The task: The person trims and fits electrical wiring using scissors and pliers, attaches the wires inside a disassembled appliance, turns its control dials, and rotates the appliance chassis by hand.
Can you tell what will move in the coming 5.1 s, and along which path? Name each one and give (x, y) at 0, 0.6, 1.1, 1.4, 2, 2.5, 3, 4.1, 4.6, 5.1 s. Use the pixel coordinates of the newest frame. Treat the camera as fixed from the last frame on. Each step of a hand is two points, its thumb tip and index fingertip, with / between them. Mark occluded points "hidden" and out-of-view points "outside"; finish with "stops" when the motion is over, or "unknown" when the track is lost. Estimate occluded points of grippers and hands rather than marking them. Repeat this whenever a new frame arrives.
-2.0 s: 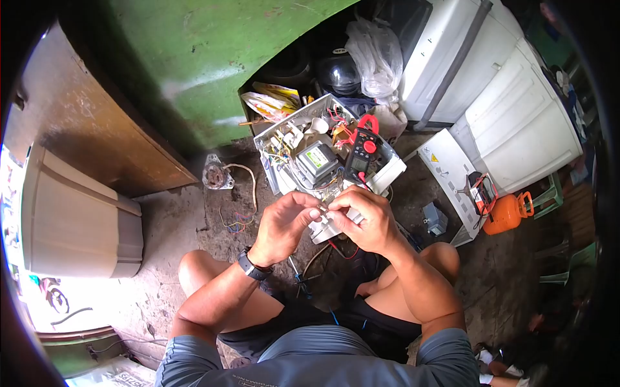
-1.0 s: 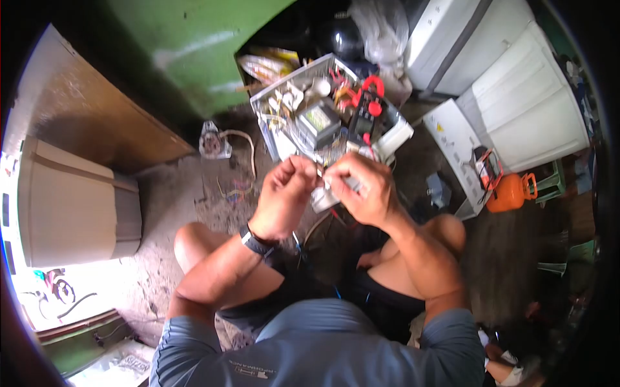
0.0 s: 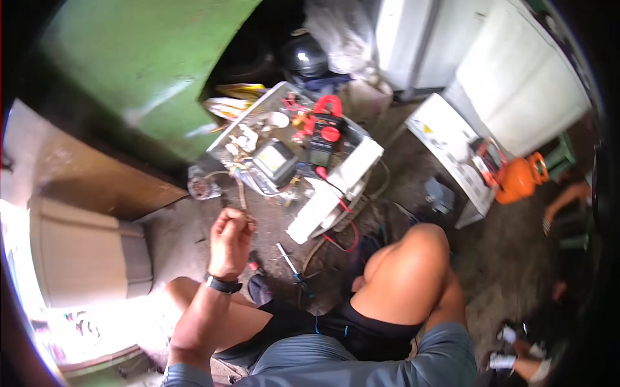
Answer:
short white wire with metal terminal: (250, 220) (261, 235) (269, 239) (272, 249) (274, 261) (272, 258) (265, 257) (248, 277) stops
blue-handled scissors: hidden hidden (463, 198) (347, 302) (310, 291) (332, 277) (414, 228) hidden hidden hidden
left hand: (240, 219)/(240, 221) (251, 234)/(251, 236) (262, 243)/(261, 242) (263, 254)/(266, 249) (266, 264)/(266, 258) (264, 262)/(264, 259) (257, 258)/(258, 259) (243, 284)/(243, 279) (237, 286)/(238, 279) (237, 282)/(237, 273)
right hand: (399, 234)/(402, 231) (397, 232)/(403, 226) (466, 207)/(461, 194) (361, 323)/(345, 297) (305, 314)/(302, 285) (319, 298)/(323, 269) (407, 237)/(416, 227) (255, 281)/(257, 274) (255, 279)/(256, 270) (250, 279)/(251, 273)

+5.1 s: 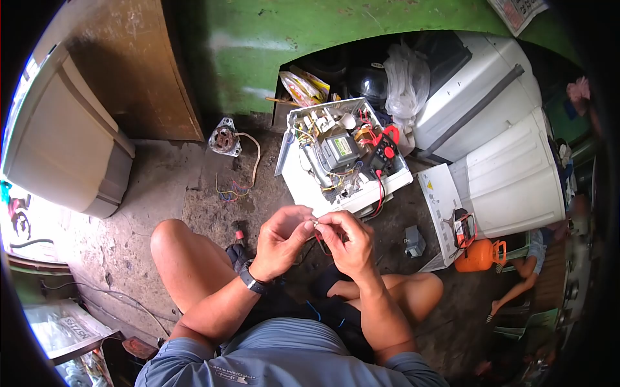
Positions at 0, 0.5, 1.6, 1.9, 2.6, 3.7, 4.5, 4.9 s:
short white wire with metal terminal: (316, 222) (315, 224) (301, 201) (297, 199) (293, 198) (290, 164) (291, 141) (296, 139)
left hand: (308, 225)/(310, 217) (308, 229)/(307, 223) (294, 206)/(300, 197) (290, 205)/(296, 196) (284, 201)/(292, 193) (289, 163)/(289, 159) (294, 141)/(295, 139) (299, 137)/(298, 137)
right hand: (321, 226)/(325, 220) (324, 222)/(326, 216) (306, 203)/(307, 197) (305, 203)/(302, 197) (299, 204)/(298, 195) (305, 199)/(303, 190) (330, 188)/(329, 182) (328, 187)/(327, 181)

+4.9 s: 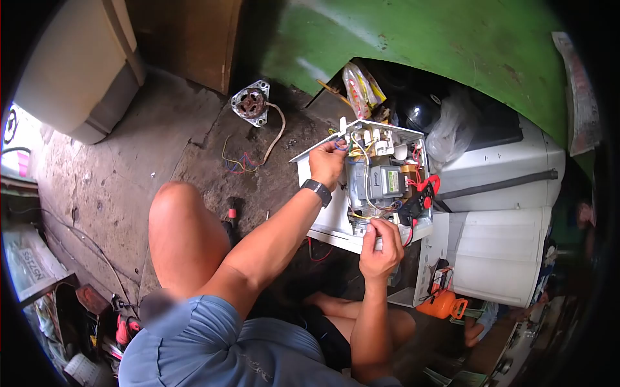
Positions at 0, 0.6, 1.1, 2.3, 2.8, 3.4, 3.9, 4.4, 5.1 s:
right hand: (373, 226)/(376, 220) (368, 229)/(375, 224) (366, 229)/(373, 225) (361, 231)/(369, 228) (358, 233)/(368, 233) (358, 232)/(369, 234) (358, 232)/(369, 233) (357, 233)/(368, 235) (372, 226)/(374, 219)

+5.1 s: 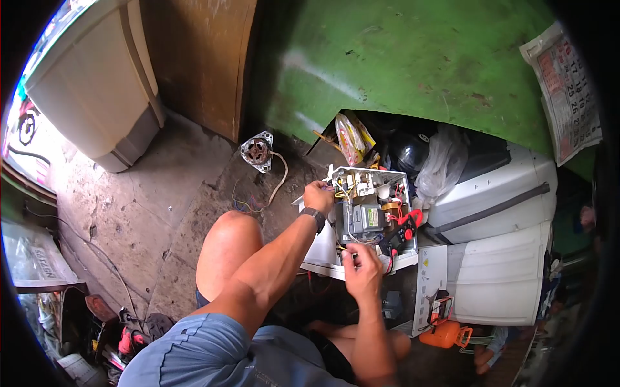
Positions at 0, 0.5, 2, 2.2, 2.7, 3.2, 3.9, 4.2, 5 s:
right hand: (348, 254)/(350, 248) (332, 184)/(327, 185) (333, 192)/(329, 186) (333, 192)/(329, 187) (330, 189)/(327, 183) (333, 191)/(328, 182) (341, 172)/(331, 167) (350, 179)/(340, 173) (347, 180)/(336, 176)

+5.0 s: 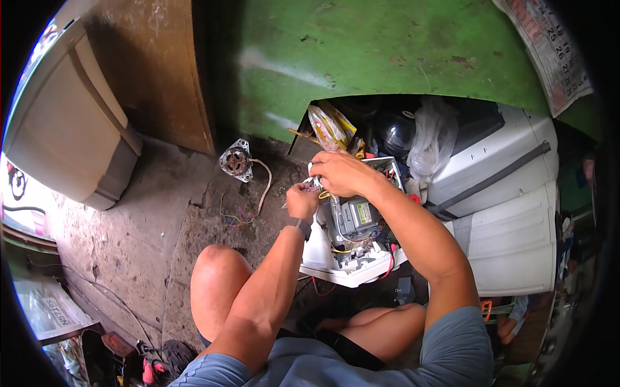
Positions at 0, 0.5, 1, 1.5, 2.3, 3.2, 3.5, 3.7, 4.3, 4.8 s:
short white wire with metal terminal: (311, 187) (309, 186) (309, 189) (307, 222) (313, 293) (314, 297) (317, 295) (319, 292) stops
left hand: (320, 189)/(311, 186) (321, 192)/(309, 188) (314, 191)/(307, 188) (303, 225)/(301, 216) (309, 299)/(307, 290) (311, 303)/(311, 296) (311, 301)/(314, 292) (311, 297)/(317, 289) (312, 291)/(318, 286) (315, 292)/(320, 286)
right hand: (326, 179)/(314, 176) (325, 179)/(313, 175) (341, 179)/(335, 163) (329, 251)/(332, 231) (318, 295)/(318, 289) (317, 301)/(321, 296) (320, 297)/(323, 293) (323, 294)/(325, 290) stops

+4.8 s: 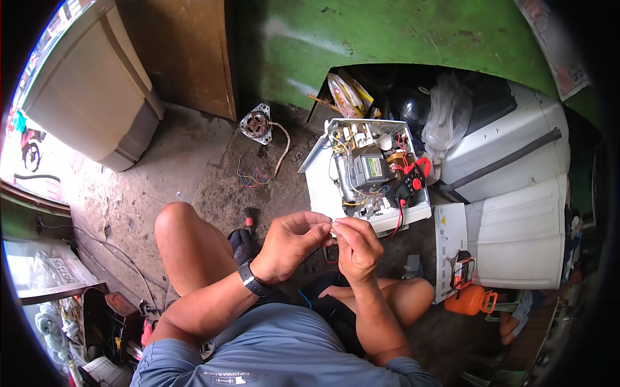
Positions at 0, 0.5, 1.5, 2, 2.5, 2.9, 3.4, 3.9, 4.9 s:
short white wire with metal terminal: (332, 225) (336, 225) (334, 218) (335, 220) (333, 220) (329, 214) (322, 216) (327, 201) (317, 187)
left hand: (324, 225)/(329, 222) (330, 226)/(334, 224) (327, 220)/(334, 218) (331, 224)/(335, 222) (329, 225)/(334, 222) (322, 215)/(328, 210) (316, 211)/(322, 204) (320, 201)/(324, 196) (308, 185)/(313, 182)
right hand: (336, 228)/(336, 222) (338, 227)/(338, 223) (340, 226)/(342, 214) (344, 220)/(340, 215) (341, 222)/(338, 213) (335, 222)/(334, 209) (329, 218)/(331, 212) (330, 208)/(333, 202) (319, 194)/(323, 192)

